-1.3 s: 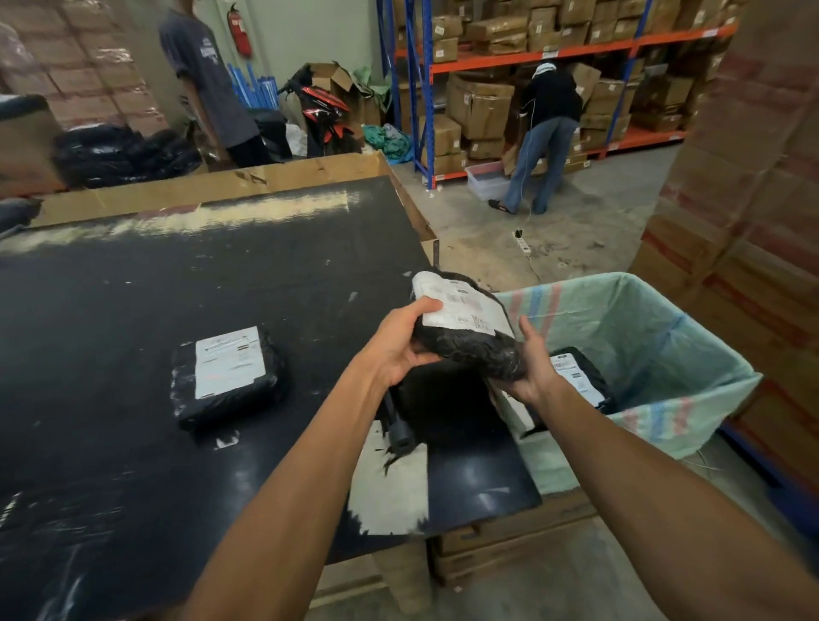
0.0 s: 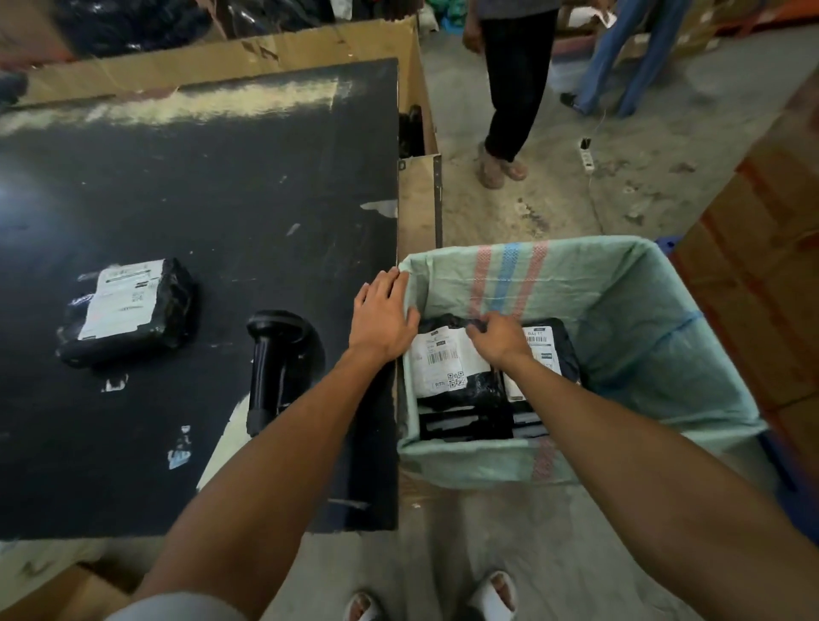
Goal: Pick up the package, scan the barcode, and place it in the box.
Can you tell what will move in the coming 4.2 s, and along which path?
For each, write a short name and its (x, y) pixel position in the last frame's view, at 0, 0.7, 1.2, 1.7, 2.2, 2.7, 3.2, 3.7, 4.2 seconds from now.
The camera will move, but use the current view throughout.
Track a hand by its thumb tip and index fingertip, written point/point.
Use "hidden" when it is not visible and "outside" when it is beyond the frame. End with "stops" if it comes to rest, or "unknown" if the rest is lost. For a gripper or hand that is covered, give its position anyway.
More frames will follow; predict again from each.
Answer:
black wrapped package with white label: (125, 311) (125, 311) (138, 315) (139, 289) (169, 266) (181, 278) (293, 271) (498, 301) (532, 343)
black handheld barcode scanner: (271, 365) (283, 369) (271, 368) (225, 345) (224, 345) (295, 363) (277, 364) stops
left hand: (413, 306)/(402, 274) (172, 274)/(189, 258) (113, 331)/(111, 330) (130, 326)/(98, 290) (164, 313)/(128, 273) (138, 284)/(154, 271) (241, 274)/(267, 262) (416, 270)/(408, 266) (415, 303)/(404, 270)
right hand: (467, 325)/(479, 328) (245, 337)/(291, 365) (235, 357)/(243, 367) (183, 345)/(202, 339) (195, 353)/(202, 367) (273, 364)/(272, 365) (339, 323)/(323, 336) (523, 279)/(510, 286) (541, 311)/(549, 315)

